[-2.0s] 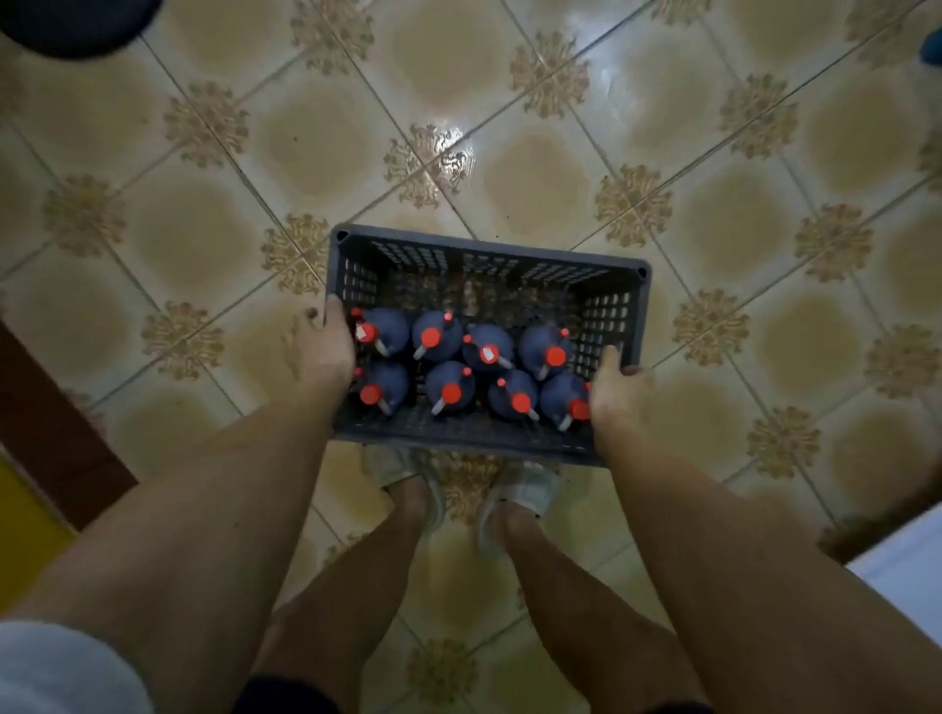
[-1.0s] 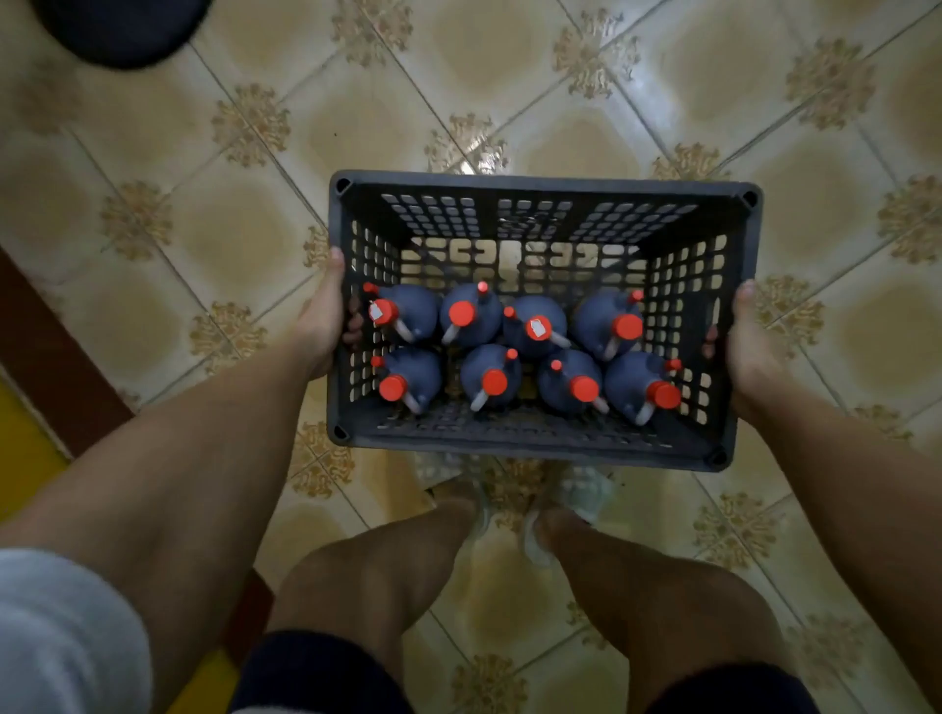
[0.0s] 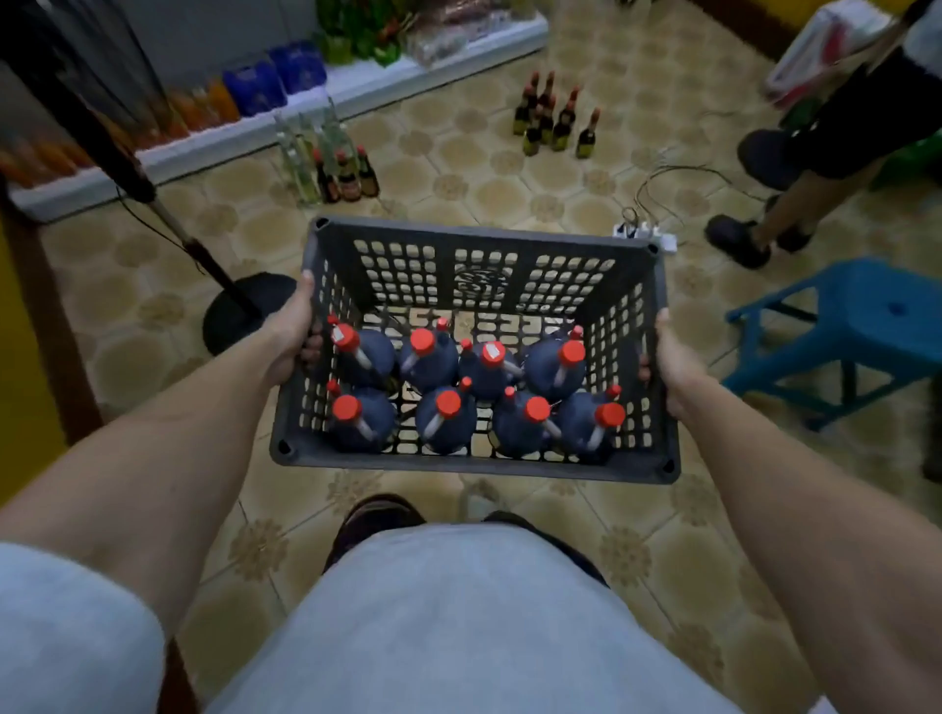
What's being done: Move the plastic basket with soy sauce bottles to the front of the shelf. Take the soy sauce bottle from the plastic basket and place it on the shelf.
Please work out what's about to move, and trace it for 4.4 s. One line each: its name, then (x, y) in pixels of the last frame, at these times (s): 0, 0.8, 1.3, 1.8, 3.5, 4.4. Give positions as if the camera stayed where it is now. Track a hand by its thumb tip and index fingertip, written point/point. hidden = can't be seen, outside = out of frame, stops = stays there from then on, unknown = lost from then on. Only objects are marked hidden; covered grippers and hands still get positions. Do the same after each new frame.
dark plastic basket: (478, 353) (495, 157) (520, 72) (476, 30) (413, 100) (417, 116)
red-capped soy sauce bottle: (446, 415) (446, 415) (446, 415) (446, 415) (446, 415) (414, 83)
red-capped soy sauce bottle: (524, 421) (524, 421) (524, 421) (524, 421) (524, 421) (433, 82)
left hand: (312, 264)/(314, 324) (379, 26)/(386, 67) outside outside (361, 63)/(365, 64) (420, 82)/(419, 89)
right hand: (659, 302)/(638, 352) (626, 73)/(613, 112) outside outside (449, 45)/(454, 53) (438, 87)/(439, 85)

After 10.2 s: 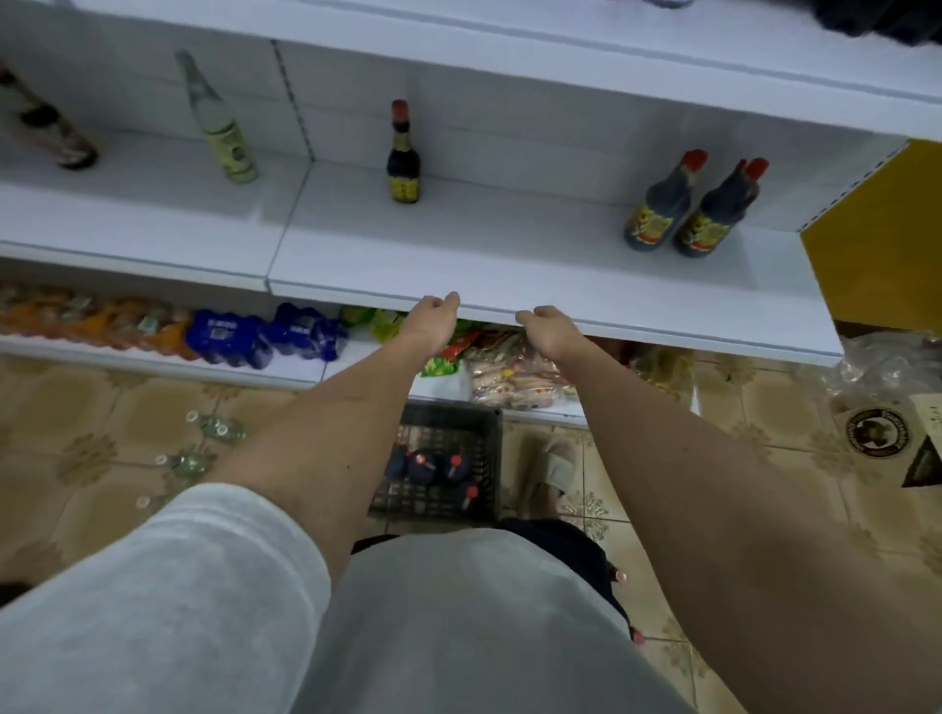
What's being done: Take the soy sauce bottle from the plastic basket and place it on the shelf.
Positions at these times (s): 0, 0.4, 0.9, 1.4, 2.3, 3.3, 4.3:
red-capped soy sauce bottle: (422, 467) (422, 467) (422, 467) (422, 467) (418, 465) (417, 422) (555, 297)
red-capped soy sauce bottle: (456, 467) (456, 467) (456, 467) (456, 467) (450, 449) (496, 416) (627, 330)
left hand: (454, 291)/(446, 307) (378, 359)/(383, 378) (404, 439)/(414, 446) (431, 470)/(433, 471) (433, 492)/(430, 478) (415, 436)/(430, 412) (573, 273)/(586, 271)
right hand: (519, 312)/(533, 312) (435, 373)/(451, 368) (445, 456)/(449, 469) (444, 474)/(440, 479) (451, 467)/(446, 459) (497, 426)/(500, 410) (656, 306)/(645, 308)

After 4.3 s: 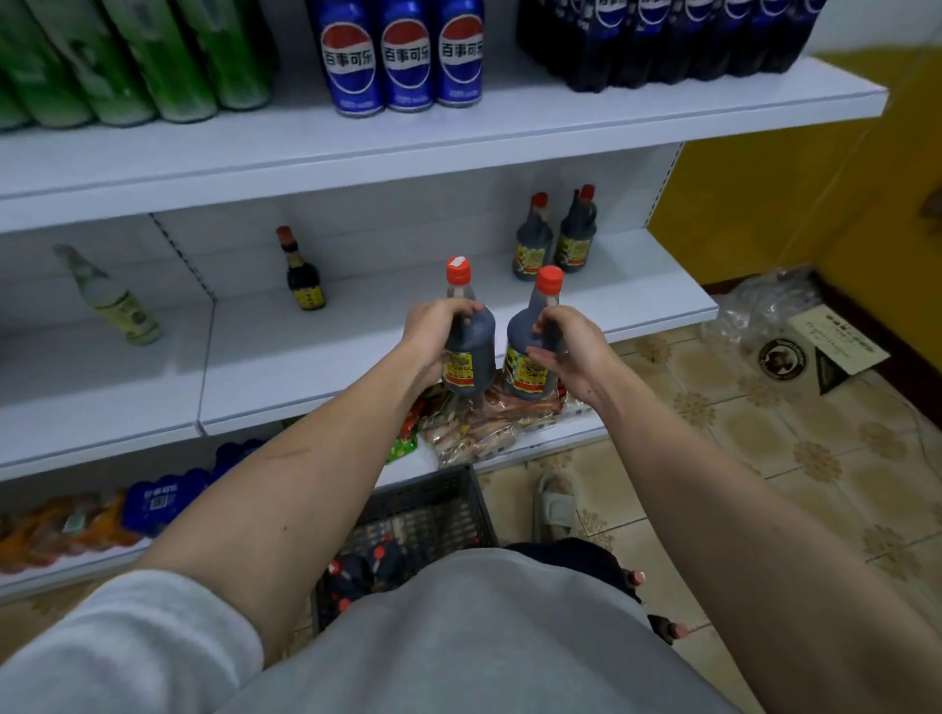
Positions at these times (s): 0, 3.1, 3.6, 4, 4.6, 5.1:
red-capped soy sauce bottle: (465, 336) (628, 228) stops
red-capped soy sauce bottle: (533, 342) (663, 223) stops
left hand: (472, 312)/(483, 307) (648, 198)/(641, 214) (582, 215)/(572, 237) (456, 277)/(443, 290) (307, 398)/(296, 414) (369, 506)/(357, 525)
right hand: (546, 315)/(539, 319) (664, 212)/(658, 224) (611, 216)/(608, 229) (483, 267)/(490, 275) (347, 369)/(360, 376) (397, 494)/(405, 504)

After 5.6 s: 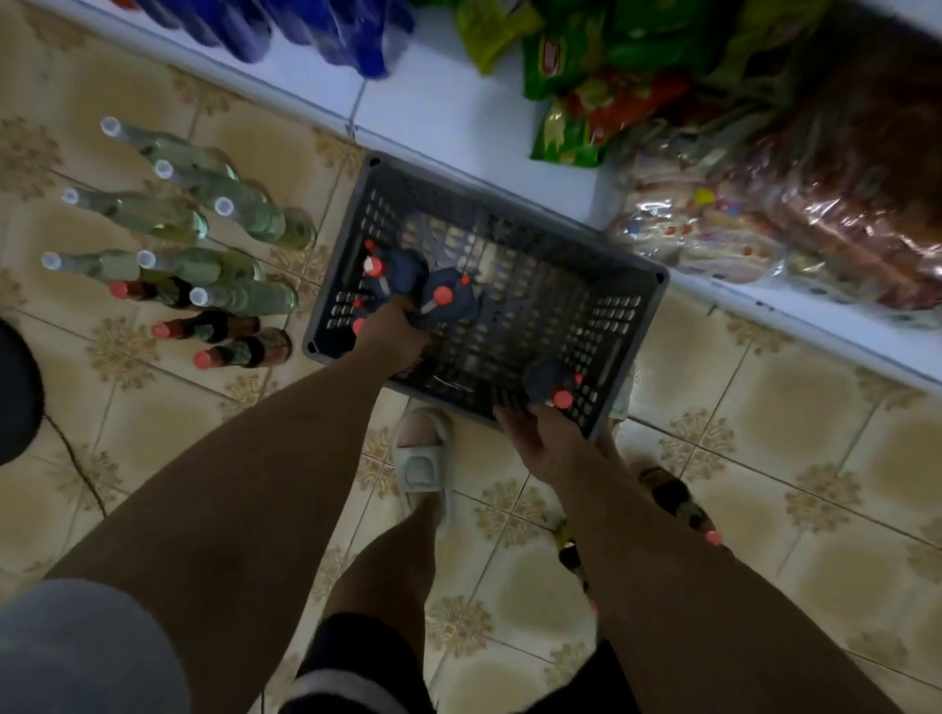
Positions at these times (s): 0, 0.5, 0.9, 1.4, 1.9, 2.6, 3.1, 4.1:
red-capped soy sauce bottle: (449, 296) (452, 296) (461, 301) (467, 315) (669, 601) hidden hidden hidden
red-capped soy sauce bottle: (549, 384) (550, 384) (550, 375) (578, 347) hidden hidden hidden hidden
left hand: (423, 327)/(416, 316) (439, 312)/(426, 306) (456, 311)/(450, 319) (479, 320)/(466, 330) unknown
right hand: (526, 405)/(514, 405) (524, 392)/(523, 391) (530, 384)/(524, 378) (562, 392)/(562, 374) unknown

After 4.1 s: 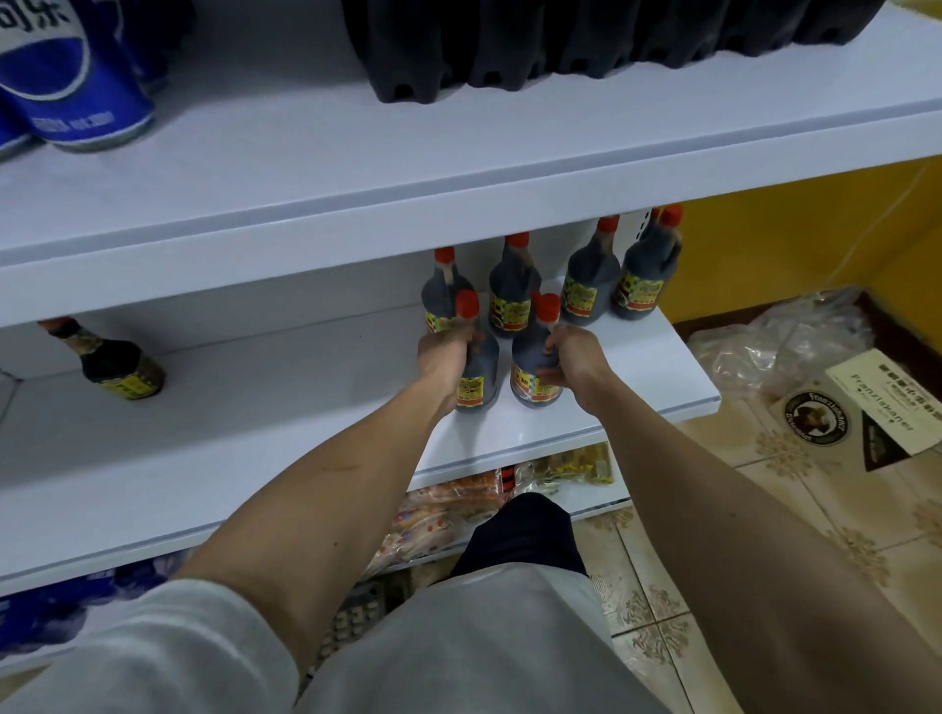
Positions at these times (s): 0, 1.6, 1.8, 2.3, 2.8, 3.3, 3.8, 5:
red-capped soy sauce bottle: outside outside outside outside outside (224, 703) (238, 687) (204, 654)
left hand: (475, 331)/(475, 341) outside unknown
right hand: (553, 351)/(545, 348) (60, 646)/(95, 654) (43, 703)/(67, 695) outside outside outside outside (106, 656)/(114, 702)

